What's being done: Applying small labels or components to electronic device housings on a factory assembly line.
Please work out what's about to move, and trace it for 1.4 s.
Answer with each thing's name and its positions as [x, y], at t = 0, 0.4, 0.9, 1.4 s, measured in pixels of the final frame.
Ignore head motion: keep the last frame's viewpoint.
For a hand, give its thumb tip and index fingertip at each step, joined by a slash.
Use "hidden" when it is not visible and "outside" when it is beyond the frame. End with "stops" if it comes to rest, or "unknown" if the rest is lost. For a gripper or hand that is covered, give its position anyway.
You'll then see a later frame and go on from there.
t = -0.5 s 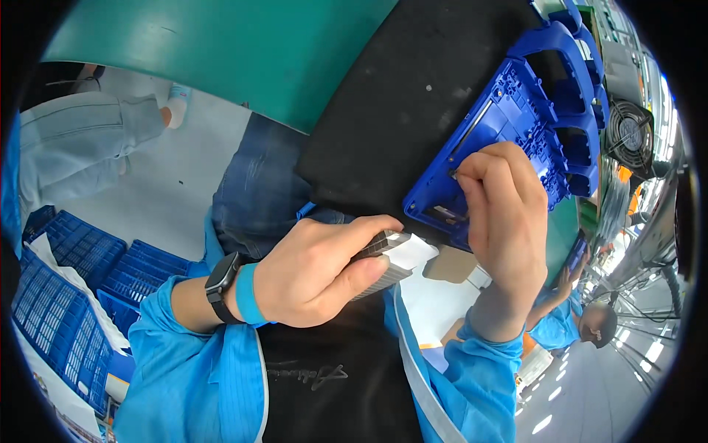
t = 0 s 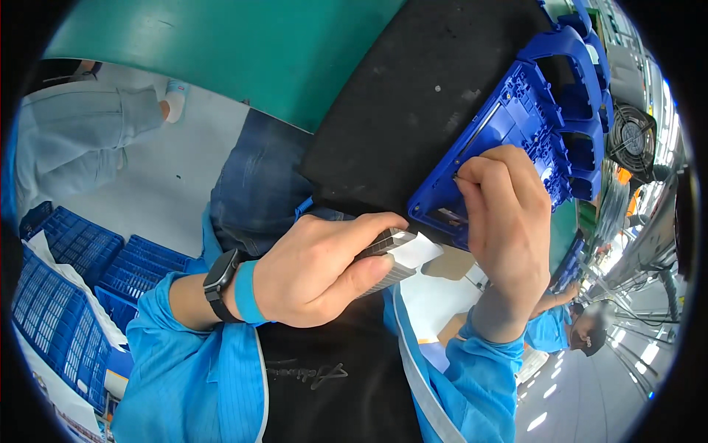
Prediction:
right hand: [468, 178]/[474, 174] [477, 190]/[484, 187] [471, 199]/[478, 196] [470, 201]/[479, 196]

